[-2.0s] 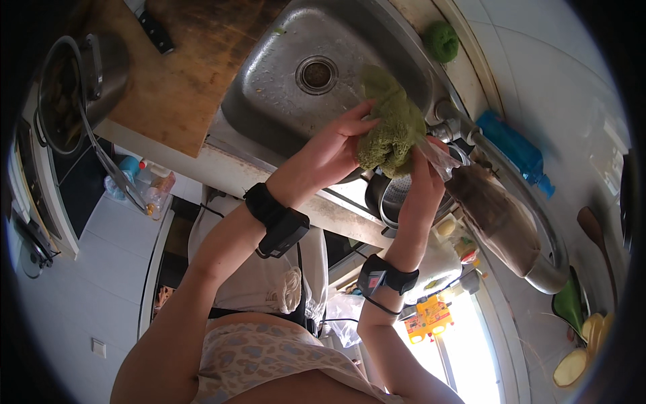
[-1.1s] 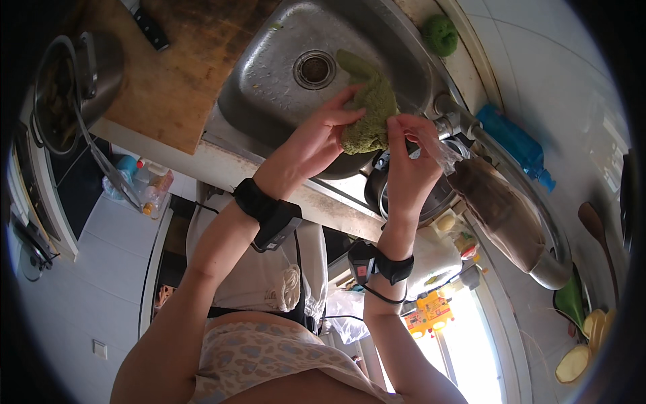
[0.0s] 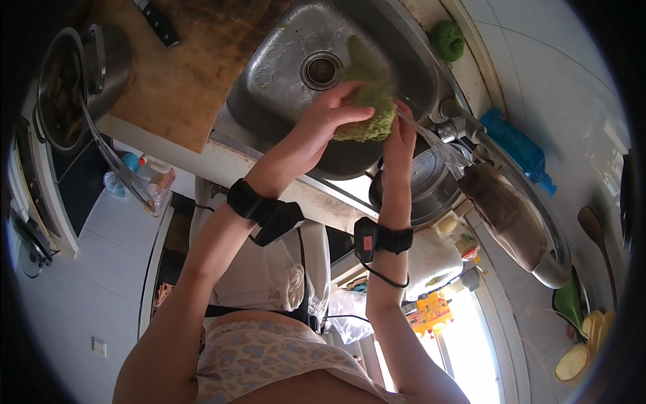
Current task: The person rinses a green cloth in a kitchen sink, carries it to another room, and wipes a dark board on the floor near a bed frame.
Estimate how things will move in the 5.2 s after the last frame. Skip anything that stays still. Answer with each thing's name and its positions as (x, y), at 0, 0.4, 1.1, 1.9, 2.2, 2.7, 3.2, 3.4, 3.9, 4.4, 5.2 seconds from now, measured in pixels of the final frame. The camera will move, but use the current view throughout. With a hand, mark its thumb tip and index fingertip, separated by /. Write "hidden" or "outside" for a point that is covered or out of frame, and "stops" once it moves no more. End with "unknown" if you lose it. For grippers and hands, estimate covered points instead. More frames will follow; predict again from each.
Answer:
green cloth: (367, 106) (373, 89) (386, 101) (378, 94) (370, 97) (370, 101) (385, 104) (391, 103) (392, 122) (378, 92) (376, 109)
left hand: (367, 106)/(374, 85) (394, 143)/(405, 112) (364, 121)/(362, 101) (342, 83)/(330, 58) (332, 90)/(319, 71) (337, 104)/(342, 89) (377, 105)/(371, 81) (382, 106)/(380, 80) (377, 118)/(391, 104) (380, 135)/(392, 117) (354, 95)/(349, 79)
right hand: (394, 108)/(388, 100) (416, 115)/(395, 98) (414, 127)/(403, 106) (419, 137)/(417, 120) (417, 139)/(411, 123) (410, 135)/(408, 122) (399, 140)/(392, 132) (400, 137)/(396, 126) (394, 141)/(392, 127) (388, 131)/(386, 113) (404, 112)/(388, 97)

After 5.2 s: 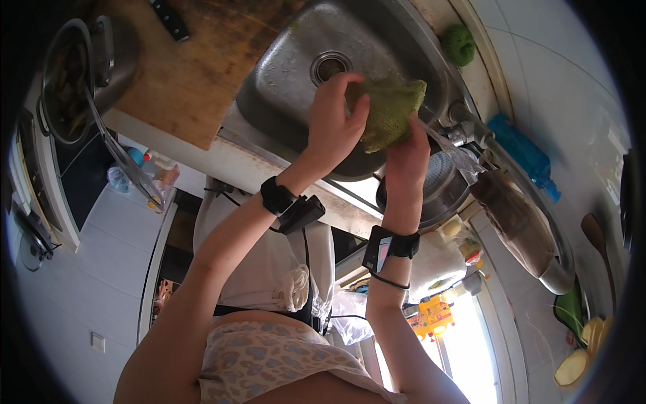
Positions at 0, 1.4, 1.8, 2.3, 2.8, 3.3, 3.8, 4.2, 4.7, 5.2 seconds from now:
green cloth: (389, 111) (392, 120) (378, 107) (369, 104) (392, 105) (384, 98) (363, 73) (379, 79) (366, 95) (355, 91)
left hand: (367, 96)/(363, 81) (376, 96)/(379, 90) (371, 107)/(375, 91) (376, 100)/(378, 68) (348, 93)/(355, 77) (381, 104)/(376, 85) (372, 51)/(381, 37) (393, 64)/(385, 49) (345, 106)/(354, 79) (380, 81)/(355, 61)
right hand: (416, 116)/(401, 100) (424, 151)/(412, 134) (399, 138)/(401, 129) (380, 122)/(383, 102) (397, 124)/(396, 114) (413, 107)/(413, 93) (381, 95)/(365, 82) (406, 98)/(373, 80) (373, 88)/(373, 70) (395, 84)/(375, 77)

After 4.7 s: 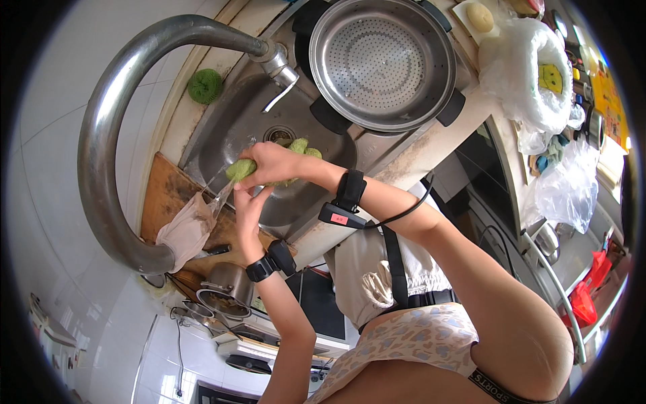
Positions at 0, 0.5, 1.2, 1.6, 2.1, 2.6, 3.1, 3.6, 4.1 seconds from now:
green cloth: (264, 165) (263, 172) (265, 176) (262, 171) (241, 175) (250, 181) (262, 166) (264, 159) (248, 159)
left hand: (271, 183)/(258, 167) (241, 175)/(242, 173) (227, 183)/(226, 175) (234, 186)/(242, 183) (212, 200)/(215, 186) (218, 207)/(226, 204) (260, 187)/(254, 185) (270, 170)/(248, 151) (244, 175)/(228, 168)
right hand: (243, 184)/(245, 161) (255, 139)/(264, 136) (271, 154)/(283, 137) (285, 157)/(291, 142) (279, 190)/(259, 140) (280, 160)/(270, 149) (277, 167)/(256, 155) (276, 162)/(260, 150) (286, 147)/(270, 132)

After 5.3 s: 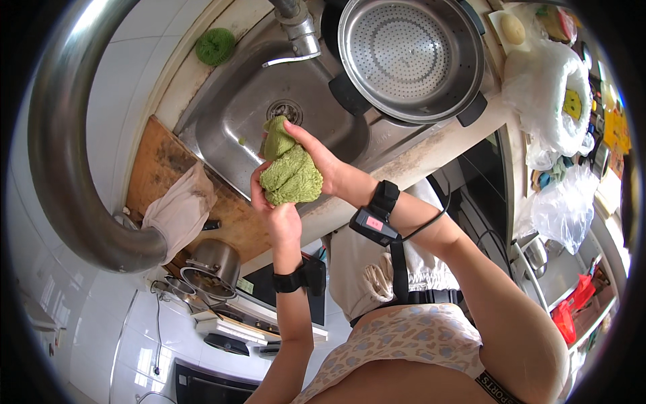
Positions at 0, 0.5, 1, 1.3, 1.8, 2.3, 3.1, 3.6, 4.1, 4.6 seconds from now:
green cloth: (289, 170) (282, 149) (283, 152) (284, 153) (288, 152) (323, 162) (284, 147) (296, 159) (306, 169) (314, 182)
left hand: (292, 191)/(269, 165) (273, 183)/(287, 162) (254, 136)/(268, 130) (259, 134)/(266, 141) (285, 136)/(282, 147) (365, 180)/(350, 170) (342, 154)/(341, 151) (347, 153)/(340, 143) (325, 158)/(319, 154) (308, 174)/(299, 172)
right hand: (288, 123)/(269, 137) (271, 132)/(280, 127) (279, 128)/(280, 127) (286, 121)/(287, 128) (292, 117)/(291, 129) (282, 147)/(287, 158) (285, 157)/(292, 149) (292, 163)/(295, 159) (313, 129)/(310, 117) (318, 207)/(301, 196)

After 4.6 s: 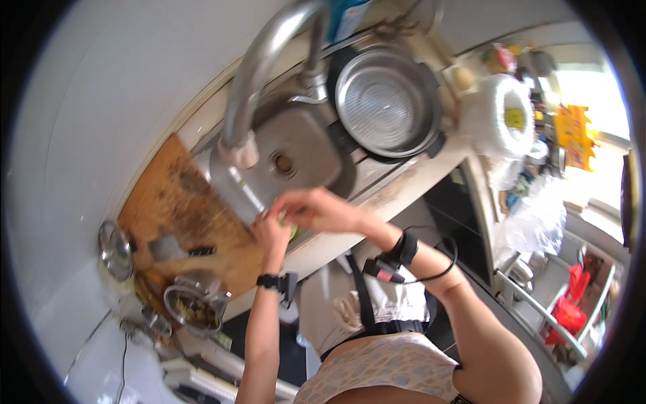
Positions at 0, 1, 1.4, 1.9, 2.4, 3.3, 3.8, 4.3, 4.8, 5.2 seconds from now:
green cloth: (288, 226) (287, 229) (394, 270) (469, 302) (471, 341) (467, 366) (458, 380) outside outside outside
left hand: (282, 218)/(274, 217) (266, 225)/(263, 228) (401, 253)/(390, 260) (484, 298)/(480, 296) (480, 341)/(480, 337) (473, 365)/(473, 363) (460, 382)/(460, 380) outside outside outside
right hand: (283, 227)/(270, 217) (400, 393)/(398, 390) (459, 358)/(472, 349) (448, 372)/(451, 371) outside/(480, 403) (493, 392)/(497, 390) (430, 401)/(427, 402) outside outside outside

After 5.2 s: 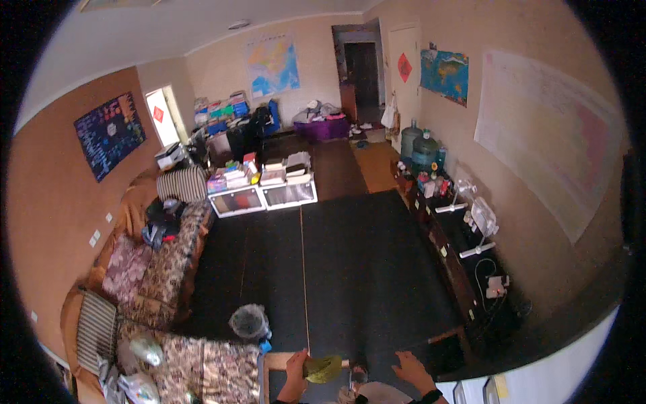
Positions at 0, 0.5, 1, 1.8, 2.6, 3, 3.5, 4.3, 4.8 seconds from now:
green cloth: (322, 369) (266, 286) (312, 190) (310, 170) (303, 143) (298, 126) (278, 122) (239, 130) (225, 131)
left hand: (305, 352)/(307, 359) (247, 276)/(252, 278) (299, 181)/(300, 186) (298, 165)/(301, 167) (294, 142)/(296, 144) (292, 125)/(294, 127) (271, 123)/(273, 123) (233, 130)/(235, 130) (222, 129)/(223, 131)
right hand: (394, 365)/(399, 351) (353, 263)/(355, 258) (381, 214)/(381, 220) (374, 156)/(376, 162) (332, 123)/(332, 125) (316, 123)/(315, 124) (283, 129)/(281, 130) (242, 129)/(237, 131) (227, 133)/(225, 133)

